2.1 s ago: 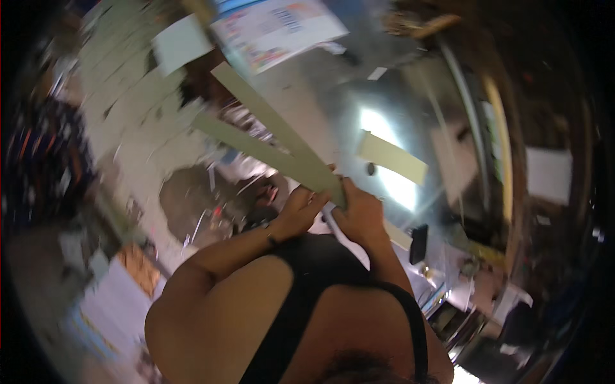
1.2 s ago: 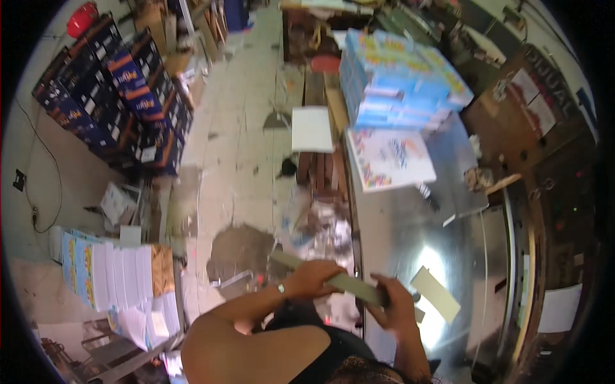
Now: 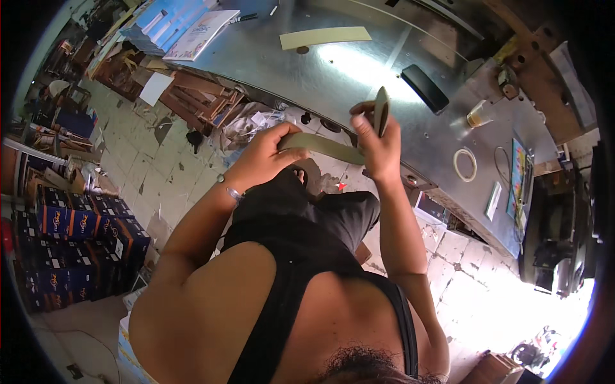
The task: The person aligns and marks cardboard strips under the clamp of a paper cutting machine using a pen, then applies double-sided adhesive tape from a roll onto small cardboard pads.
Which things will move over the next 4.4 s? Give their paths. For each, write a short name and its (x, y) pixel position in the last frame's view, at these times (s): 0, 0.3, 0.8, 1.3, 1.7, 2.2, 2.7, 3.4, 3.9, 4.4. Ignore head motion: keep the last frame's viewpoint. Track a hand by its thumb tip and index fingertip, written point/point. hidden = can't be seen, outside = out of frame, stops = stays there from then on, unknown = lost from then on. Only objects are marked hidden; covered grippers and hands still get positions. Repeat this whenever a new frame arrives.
bunch of long narrow cardboard strips: (344, 151) (330, 142) (292, 146) (256, 160) (232, 164) (289, 131) (248, 151) hidden hidden hidden
white woven sack with blue stripes: (252, 130) (252, 130) (252, 130) (252, 130) (252, 130) (261, 137) (238, 150) (251, 166) (249, 165) (255, 159)
left hand: (310, 156)/(302, 140) (291, 84)/(316, 88) (283, 106)/(296, 95) (218, 128)/(252, 132) (202, 140)/(226, 143) (239, 155)/(243, 160) (218, 174)/(221, 172) (203, 200)/(208, 196) (209, 190)/(214, 190) (213, 190)/(218, 193)
right hand: (351, 116)/(357, 111) (302, 171)/(322, 138) (282, 169)/(285, 154) (262, 177)/(262, 173) (235, 157)/(238, 172) (291, 135)/(296, 134) (246, 153)/(253, 147) (273, 133)/(277, 135) (287, 166)/(288, 164) (297, 131)/(300, 121)

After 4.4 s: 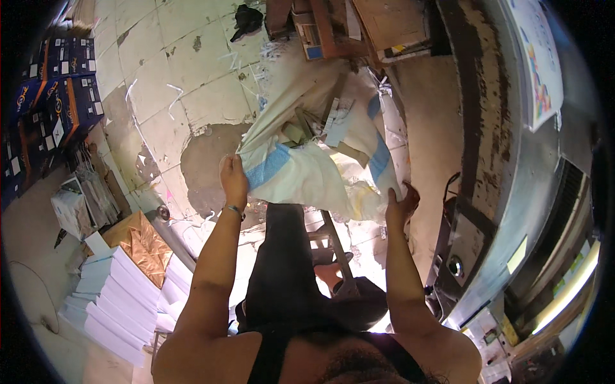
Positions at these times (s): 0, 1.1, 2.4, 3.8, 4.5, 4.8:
white woven sack with blue stripes: (317, 149) (307, 139) (306, 134) (354, 155) (346, 134) (346, 134)
left hand: (236, 158)/(239, 161) (248, 164)/(257, 165) (233, 146)/(245, 147) (351, 135)/(349, 130) (245, 57)/(236, 48) (348, 244)/(363, 251)
right hand: (392, 191)/(404, 184) (301, 142)/(302, 131) (367, 131)/(368, 124) (424, 172)/(416, 152) (397, 175)/(392, 170) (320, 283)/(339, 252)

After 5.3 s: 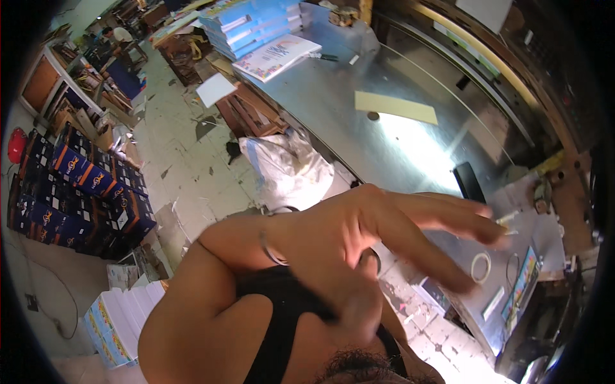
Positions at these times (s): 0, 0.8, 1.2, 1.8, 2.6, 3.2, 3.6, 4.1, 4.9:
wide rectangular cardboard strip: (396, 107) (396, 107) (396, 107) (425, 146) (424, 123) (409, 92) (405, 99) (399, 100) (387, 96)
left hand: (395, 307)/(460, 279) (473, 260)/(481, 263) (396, 126)/(395, 101) (390, 145)/(399, 141) (388, 126)/(405, 114) (402, 91)/(426, 64) (398, 97)/(421, 70) (388, 104)/(418, 76) (380, 104)/(403, 68)
right hand: (347, 253)/(356, 239) (353, 261)/(361, 252) (353, 252)/(361, 245) (407, 158)/(435, 163) (393, 124)/(427, 120) (391, 108)/(424, 88) (393, 111)/(414, 92) (388, 114)/(419, 86) (378, 113)/(405, 80)

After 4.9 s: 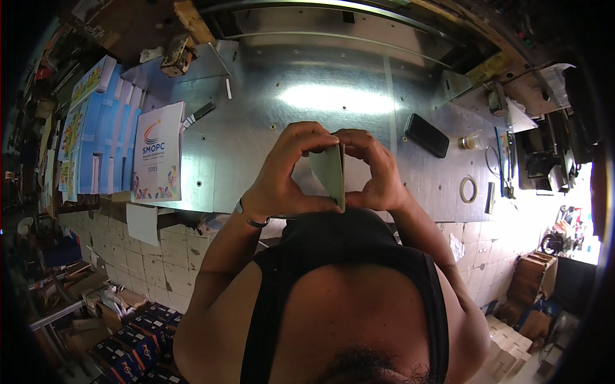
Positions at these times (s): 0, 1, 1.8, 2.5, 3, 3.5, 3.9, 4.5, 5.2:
wide rectangular cardboard strip: (331, 173) (363, 154) (369, 158) (383, 187) (368, 174) (367, 162) (373, 104) (398, 78) (398, 54)
left hand: (340, 208)/(337, 141) (373, 189)/(378, 116) (383, 177)/(386, 123) (314, 179)/(316, 170) (316, 172)/(315, 163) (314, 168)/(308, 150) (316, 112)/(307, 100) (343, 62)/(335, 54) (365, 41)/(367, 35)
right hand: (335, 199)/(337, 138) (340, 181)/(360, 128) (354, 190)/(363, 157) (424, 199)/(434, 181) (468, 174)/(481, 167) (470, 178)/(479, 172) (463, 184)/(471, 179) (438, 99)/(441, 94) (435, 74)/(434, 70)

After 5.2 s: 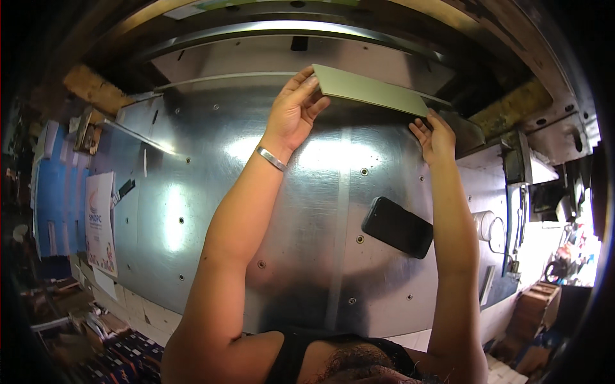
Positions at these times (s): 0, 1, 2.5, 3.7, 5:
wide rectangular cardboard strip: (371, 91) (372, 89) (385, 74) (397, 81) (397, 60)
left hand: (309, 79)/(316, 69) (299, 80)/(295, 73) (314, 91)/(314, 82) (317, 89)/(308, 68) (328, 39)/(335, 38)
right hand: (429, 115)/(427, 109) (420, 109)/(428, 100) (422, 99)/(439, 87) (442, 93)/(470, 88) (432, 73)/(432, 70)

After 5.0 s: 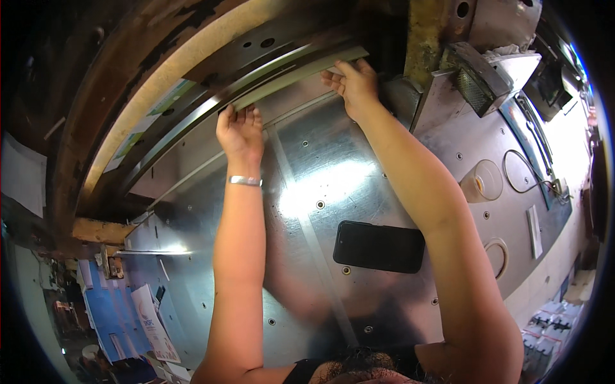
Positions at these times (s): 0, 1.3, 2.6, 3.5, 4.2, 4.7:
left hand: (229, 106)/(235, 99) (257, 92)/(254, 86) (249, 92)/(257, 90) (249, 94)/(256, 86) stops
right hand: (336, 61)/(338, 56) (345, 49)/(351, 39) (338, 54)/(349, 42) (338, 52)/(356, 33) (342, 50)/(361, 32) (343, 50)/(361, 32)

